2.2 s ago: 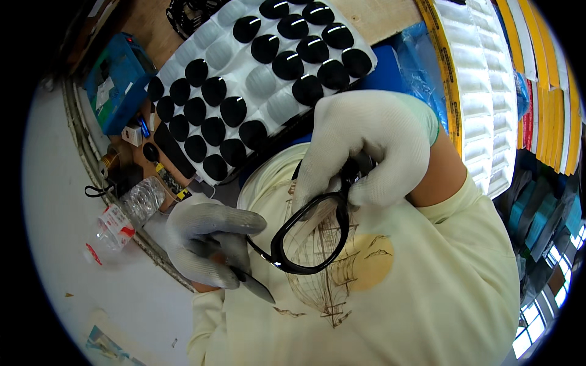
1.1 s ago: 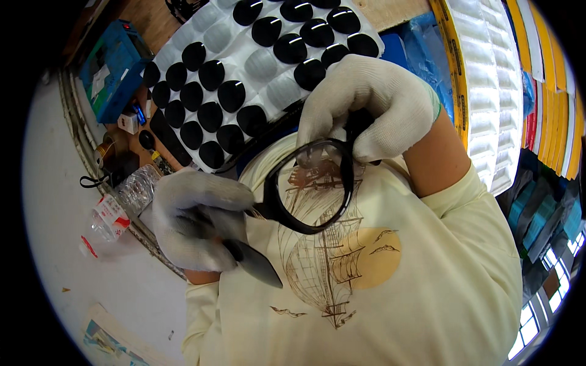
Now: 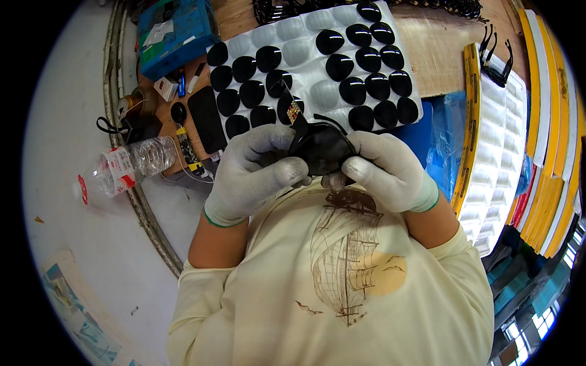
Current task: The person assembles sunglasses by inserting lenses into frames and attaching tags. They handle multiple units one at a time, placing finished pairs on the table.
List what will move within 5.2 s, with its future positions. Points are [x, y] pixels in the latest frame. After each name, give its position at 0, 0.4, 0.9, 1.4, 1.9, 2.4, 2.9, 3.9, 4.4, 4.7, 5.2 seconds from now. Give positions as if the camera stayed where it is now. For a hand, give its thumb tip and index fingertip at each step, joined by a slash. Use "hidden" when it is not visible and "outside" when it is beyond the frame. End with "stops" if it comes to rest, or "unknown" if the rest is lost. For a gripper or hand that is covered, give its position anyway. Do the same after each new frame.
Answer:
black sunglasses frame: [322, 149] [323, 151] [322, 151] [319, 160] [324, 134] [330, 146] [333, 146] [321, 166] [336, 192] [335, 191] [433, 62]
dark sunglass lens: [323, 151] [324, 154] [323, 154] [318, 165] [323, 132] [329, 145] [332, 144] [321, 170] [344, 201] [337, 198] [426, 56]
left hand: [297, 167]/[304, 146] [302, 166]/[307, 159] [305, 166]/[306, 158] [300, 181]/[290, 177] [311, 158]/[315, 140] [318, 166]/[317, 150] [315, 160]/[316, 149] [322, 214]/[316, 189] [346, 244]/[339, 219] [331, 219]/[336, 180] [265, 43]/[251, 33]
right hand: [348, 165]/[332, 167] [348, 169]/[335, 172] [347, 170]/[334, 170] [336, 183]/[336, 180] [330, 163]/[336, 161] [331, 172]/[352, 172] [329, 170]/[350, 166] [355, 200]/[332, 166] [372, 212]/[339, 187] [368, 210]/[330, 188] [435, 79]/[432, 69]

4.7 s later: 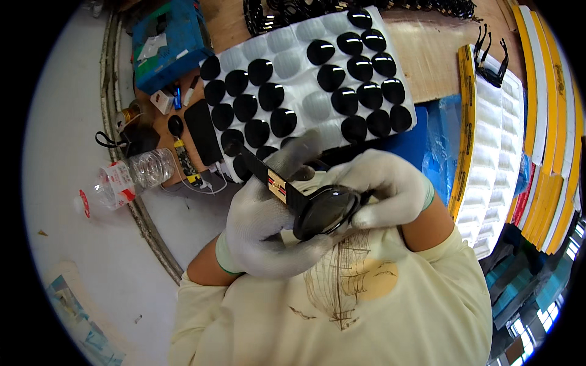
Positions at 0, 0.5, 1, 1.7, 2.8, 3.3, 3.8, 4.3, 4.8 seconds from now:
black sunglasses frame: [325, 206] [426, 68] [419, 82] stops
black sunglasses frame: hidden [261, 3] [244, 12] [140, 99] [328, 219] [323, 229] [315, 219] [296, 196] [306, 179]
dark sunglass lens: [328, 212] [419, 61] hidden hidden hidden hidden hidden hidden hidden
dark sunglass lens: [211, 68] [211, 68] [211, 68] [203, 70] hidden hidden hidden [363, 185] [314, 177]
left hand: [322, 232]/[326, 196] [255, 57]/[243, 46] [244, 5]/[244, 10] [165, 120]/[165, 109] [310, 228]/[308, 217] [304, 230]/[310, 227] [306, 244]/[305, 219] [288, 224]/[278, 195] [295, 194]/[299, 183]
right hand: [358, 224]/[320, 203] [428, 85]/[426, 75] [369, 52]/[366, 36] [220, 80]/[208, 71] [365, 217]/[362, 195] [358, 222]/[346, 217] [351, 229]/[341, 222] [363, 196]/[364, 162] [331, 187]/[329, 157]

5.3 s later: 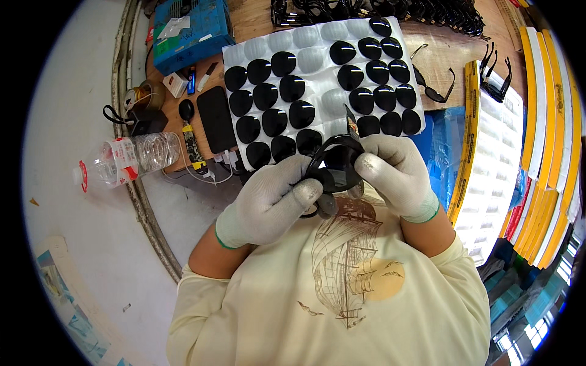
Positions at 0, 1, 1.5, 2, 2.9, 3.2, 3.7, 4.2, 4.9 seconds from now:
black sunglasses frame: [331, 169] [331, 163] [333, 163] [327, 161] [326, 175] [311, 191] [306, 209] [315, 172] [314, 173]
dark sunglass lens: [337, 168] [333, 157] [335, 159] [334, 152] [336, 169] [332, 189] [331, 212] [342, 205] [337, 206]
left hand: [316, 187]/[321, 184] [317, 178]/[319, 177] [320, 177]/[322, 175] [332, 184]/[325, 140] [323, 207]/[335, 146] [302, 225]/[325, 155] [294, 233]/[297, 199] [307, 187]/[300, 128] [304, 175]/[304, 129]
right hand: [356, 166]/[346, 169] [354, 166]/[343, 171] [353, 169]/[351, 178] [346, 175]/[342, 168] [338, 201]/[342, 197] [343, 223]/[338, 221] [346, 212]/[355, 163] [354, 196]/[328, 199] [353, 199]/[324, 199]

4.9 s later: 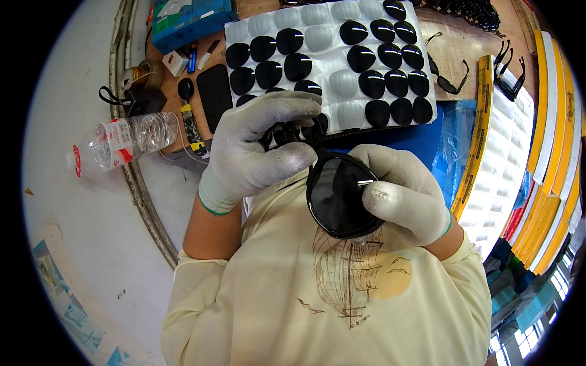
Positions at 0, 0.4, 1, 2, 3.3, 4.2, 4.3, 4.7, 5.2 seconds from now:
black sunglasses frame: [320, 156] [322, 159] [426, 111] [428, 104] [339, 141] [353, 142] [353, 139] [366, 130] [368, 151]
dark sunglass lens: [344, 196] [348, 201] [429, 142] [416, 117] hidden hidden hidden hidden hidden
dark sunglass lens: [395, 9] [395, 9] [395, 9] [383, 11] [340, 145] [356, 146] [356, 144] [369, 131] [374, 158]
left hand: [309, 158]/[311, 109] [313, 167]/[305, 100] outside [379, 19]/[369, 12] [309, 149]/[322, 139] [330, 160]/[327, 147] [331, 157]/[329, 143] [354, 152]/[350, 139] [355, 188]/[350, 170]
right hand: [365, 189]/[330, 186] [368, 199]/[340, 197] [435, 153]/[420, 102] [429, 128]/[428, 85] [359, 161]/[335, 160] [367, 166]/[361, 163] [368, 163]/[361, 160] [360, 164]/[378, 164] [396, 187]/[381, 181]

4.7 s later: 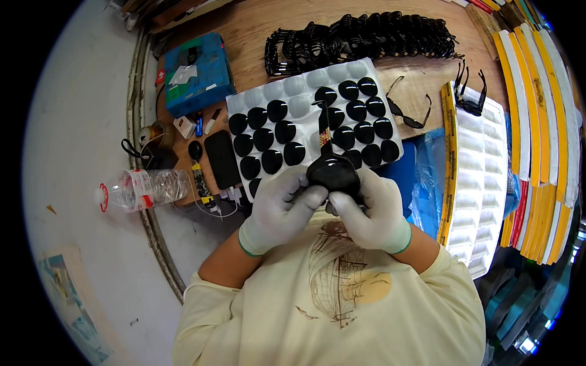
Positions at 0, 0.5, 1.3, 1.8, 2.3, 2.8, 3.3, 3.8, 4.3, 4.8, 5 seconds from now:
black sunglasses frame: [332, 174] [330, 187] [293, 201] [285, 190] [301, 169] [314, 180] [310, 172] [310, 173] [303, 183] [305, 194] [304, 194]
dark sunglass lens: [331, 174] [333, 190] [289, 204] [280, 193] [298, 168] [310, 178] [305, 171] [304, 173] [292, 176] [297, 191] [297, 191]
left hand: [324, 190]/[322, 182] [323, 212]/[321, 202] [284, 215]/[274, 218] [270, 199]/[273, 208] [287, 182]/[292, 174] [304, 194]/[302, 184] [296, 190]/[300, 181] [305, 190]/[288, 162] [288, 194]/[280, 173] [300, 220]/[276, 196] [297, 216]/[274, 194]
right hand: [331, 199]/[346, 197] [352, 207]/[344, 207] [311, 216]/[308, 219] [305, 206]/[302, 208] [314, 189]/[308, 189] [312, 202]/[331, 198] [318, 196]/[318, 181] [318, 192]/[321, 178] [327, 208]/[302, 169] [340, 212]/[304, 180] [337, 215]/[304, 182]

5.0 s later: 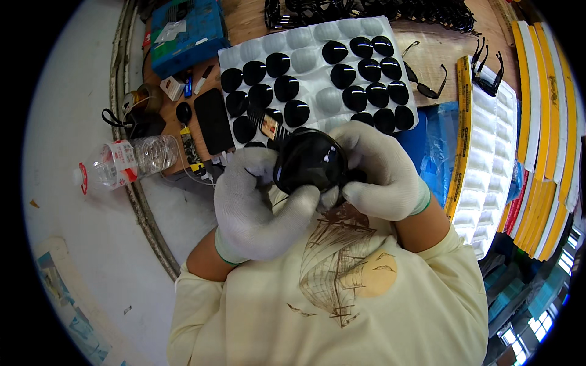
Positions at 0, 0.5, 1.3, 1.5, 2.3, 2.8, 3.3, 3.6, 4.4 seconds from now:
black sunglasses frame: [314, 163] [296, 172] [306, 177] [309, 175] [301, 188] [296, 181] [288, 176] [285, 176] [297, 179]
dark sunglass lens: [310, 162] [293, 176] [302, 189] [308, 188] [296, 199] [292, 189] [287, 181] [284, 181] [298, 185]
left hand: [303, 190]/[275, 162] [300, 202]/[271, 191] [312, 209]/[309, 190] [312, 208]/[311, 199] [302, 208]/[306, 196] [306, 210]/[302, 197] [301, 201]/[292, 204] [291, 195]/[282, 197] [304, 209]/[295, 213]
right hand: [353, 191]/[313, 148] [338, 171]/[325, 149] [340, 186]/[323, 168] [341, 194]/[322, 171] [343, 210]/[317, 190] [337, 205]/[317, 185] [328, 180]/[334, 157] [321, 184]/[333, 156] [325, 188]/[311, 142]

